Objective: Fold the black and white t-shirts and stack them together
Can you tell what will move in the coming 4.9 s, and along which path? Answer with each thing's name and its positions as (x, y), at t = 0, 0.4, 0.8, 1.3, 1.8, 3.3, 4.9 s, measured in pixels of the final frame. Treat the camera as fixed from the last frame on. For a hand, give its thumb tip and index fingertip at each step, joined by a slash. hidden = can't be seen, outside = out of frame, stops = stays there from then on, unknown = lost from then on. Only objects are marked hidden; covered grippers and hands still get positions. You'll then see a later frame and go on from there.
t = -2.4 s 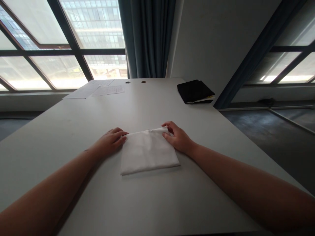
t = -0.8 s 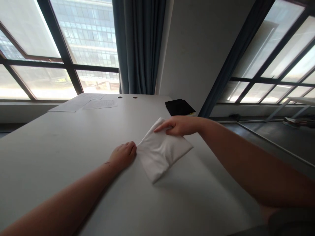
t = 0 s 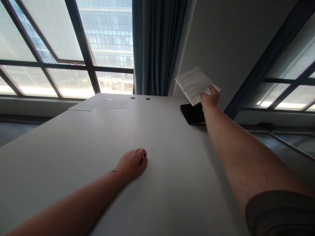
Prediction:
white t-shirt: (196, 85) (197, 111) stops
left hand: (145, 159)/(145, 159) (145, 158)/(144, 158) (145, 159)/(145, 159) (147, 162)/(150, 156) (157, 161)/(155, 148) (152, 150)/(148, 140) (153, 151)/(149, 141)
right hand: (204, 95)/(209, 88) (202, 117)/(205, 112) (198, 123)/(199, 119) (174, 143)/(172, 137) (173, 149)/(170, 141) (172, 149)/(170, 141) (179, 140)/(179, 134)

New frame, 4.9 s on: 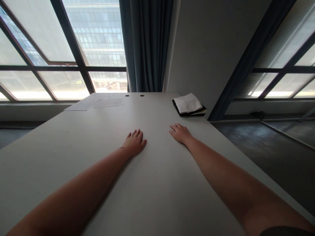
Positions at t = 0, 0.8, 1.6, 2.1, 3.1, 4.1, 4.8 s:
white t-shirt: (188, 103) (188, 103) (186, 102) (183, 105) (154, 123) (141, 129) (131, 133)
stack of folded black and white t-shirts: (190, 111) hidden (189, 110) (186, 112) (171, 129) (164, 128) (164, 128)
left hand: (146, 141)/(143, 133) (148, 143)/(145, 134) (147, 143)/(145, 135) (147, 143)/(145, 135) (150, 140)/(154, 131) (127, 142)/(132, 133) (127, 141)/(124, 144)

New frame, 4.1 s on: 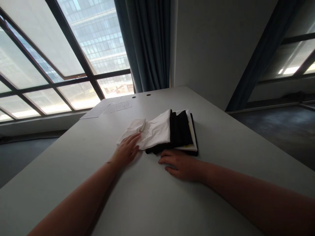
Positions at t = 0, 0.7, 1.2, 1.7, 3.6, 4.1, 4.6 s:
white t-shirt: (149, 132) (139, 137) (135, 150) (113, 136) hidden (129, 141) (129, 140)
left hand: (136, 147)/(141, 137) (137, 146)/(134, 148) (130, 147)/(122, 146) (107, 132)/(103, 122) unknown
right hand: (166, 169)/(158, 166) (166, 169)/(157, 165) (167, 169)/(158, 165) (166, 169)/(158, 165) (167, 169)/(158, 165) (167, 169)/(157, 165) (165, 174)/(155, 174)

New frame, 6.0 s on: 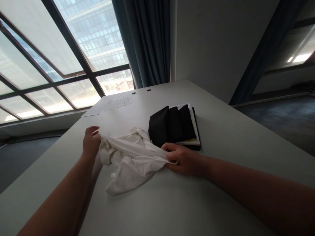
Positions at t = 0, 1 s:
white t-shirt: (132, 159) (122, 139)
left hand: (102, 134)/(103, 127) (113, 128)/(106, 121)
right hand: (166, 166)/(175, 166) (167, 168)/(154, 159)

